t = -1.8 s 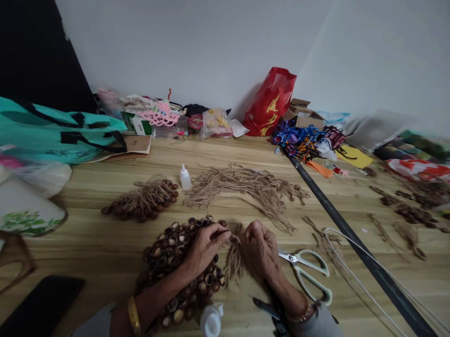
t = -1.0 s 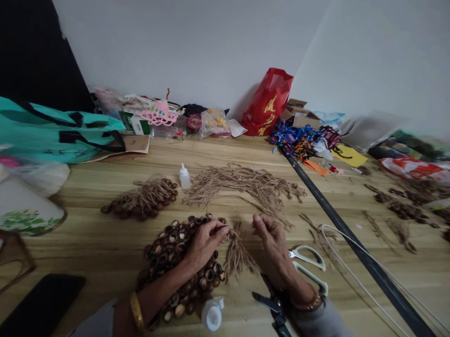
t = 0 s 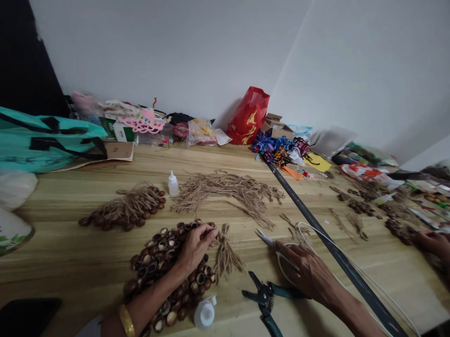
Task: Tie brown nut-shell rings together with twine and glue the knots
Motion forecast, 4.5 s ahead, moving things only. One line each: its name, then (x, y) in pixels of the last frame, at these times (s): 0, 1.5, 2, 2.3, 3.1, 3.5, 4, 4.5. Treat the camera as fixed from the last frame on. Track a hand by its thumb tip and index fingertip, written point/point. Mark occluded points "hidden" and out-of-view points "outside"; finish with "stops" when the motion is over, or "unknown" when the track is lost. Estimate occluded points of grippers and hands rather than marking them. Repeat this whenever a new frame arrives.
white-handled scissors: (278, 250) (243, 255) (244, 255) (244, 255) (279, 254) (283, 258) (281, 261) (282, 254)
right hand: (287, 262)/(276, 243) (243, 272)/(231, 258) (241, 271)/(230, 256) (239, 269)/(231, 261) (276, 268)/(272, 251) (279, 279)/(275, 257) (284, 280)/(272, 258) (295, 269)/(276, 255)

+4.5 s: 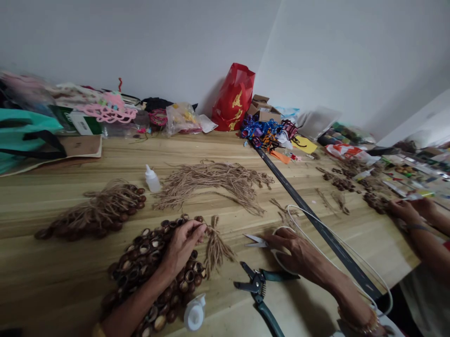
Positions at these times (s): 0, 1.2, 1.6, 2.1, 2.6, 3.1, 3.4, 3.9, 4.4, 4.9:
right hand: (284, 252)/(266, 242) (248, 248)/(245, 251) (248, 240)/(245, 245) (292, 213)/(296, 221) (283, 215)/(282, 209) (241, 249)/(239, 251) (236, 248)/(233, 253) (238, 244)/(235, 248) (242, 242)/(240, 245) (216, 243)/(211, 225)

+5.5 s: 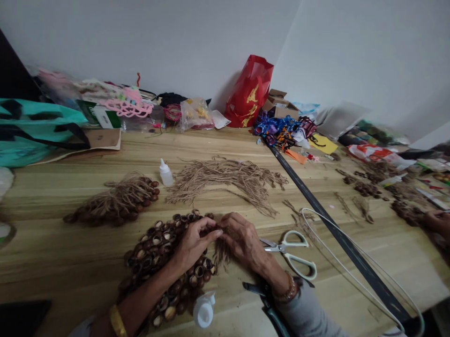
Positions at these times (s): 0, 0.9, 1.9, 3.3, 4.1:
brown nut-shell ring with twine: (220, 229) (220, 225) (228, 237) stops
left hand: (221, 232)/(221, 230) (220, 228)/(220, 229) (228, 243)/(229, 241) (231, 243)/(234, 240) (228, 240)/(231, 237)
right hand: (220, 235)/(216, 230) (259, 243)/(257, 246) (245, 237)/(242, 239) (298, 258)/(288, 245) (301, 265)/(286, 245)

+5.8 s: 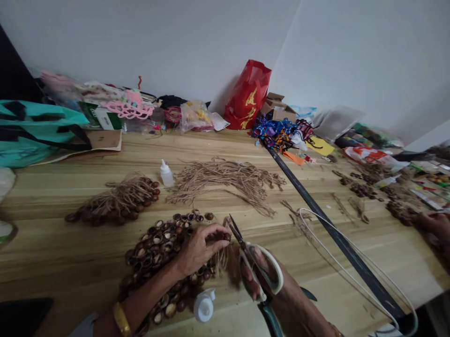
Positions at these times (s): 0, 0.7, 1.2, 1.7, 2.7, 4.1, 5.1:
white-handled scissors: (252, 257) (262, 244) (260, 248) (285, 242) (284, 242) (288, 244) (288, 244)
brown nut-shell ring with twine: (228, 237) (229, 238) (228, 238) (230, 241) (217, 225) stops
left hand: (228, 242)/(232, 238) (229, 243)/(232, 240) (230, 242)/(233, 239) (231, 247)/(237, 243) (219, 226)/(220, 223) stops
right hand: (253, 249)/(244, 273) (261, 243)/(252, 241) (261, 268)/(256, 240) (288, 251)/(284, 236) (279, 238)/(273, 239) (253, 200)/(244, 213) (300, 218)/(305, 219)

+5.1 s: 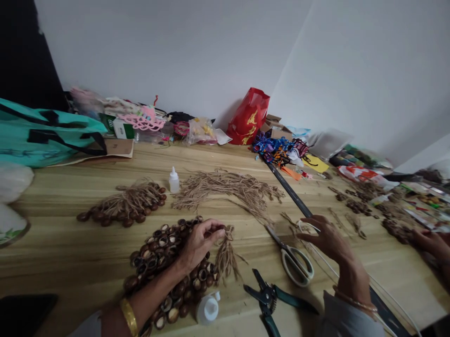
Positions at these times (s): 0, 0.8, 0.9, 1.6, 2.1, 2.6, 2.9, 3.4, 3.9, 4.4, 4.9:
left hand: (225, 232)/(225, 229) (228, 238)/(226, 236) (228, 238)/(226, 237) (226, 238)/(226, 238) (226, 238)/(226, 241) (228, 237)/(230, 238) (228, 237)/(230, 242) (228, 239)/(230, 242) (229, 239)/(230, 243) (228, 236)/(229, 242) (228, 237)/(229, 236)
right hand: (299, 227)/(304, 229) (230, 240)/(221, 232) (229, 241)/(221, 235) (229, 242)/(222, 238) (229, 243)/(221, 235) (231, 243)/(225, 237) (231, 243)/(225, 239) (230, 244)/(225, 239) (230, 245)/(226, 240) (231, 244)/(226, 239) (232, 242)/(228, 235)

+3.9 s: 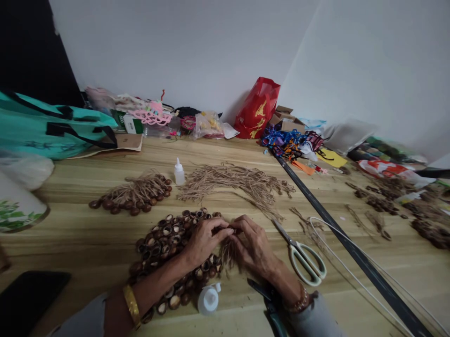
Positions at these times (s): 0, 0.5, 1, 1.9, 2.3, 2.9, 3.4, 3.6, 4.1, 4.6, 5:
right hand: (233, 237)/(229, 232) (234, 236)/(229, 230) (235, 234)/(231, 226) (232, 236)/(227, 230) (232, 235)/(226, 232) (232, 235)/(227, 227) (232, 236)/(227, 232) (232, 235)/(229, 232) (235, 236)/(229, 229) (254, 212)/(257, 231) (235, 233)/(234, 220)

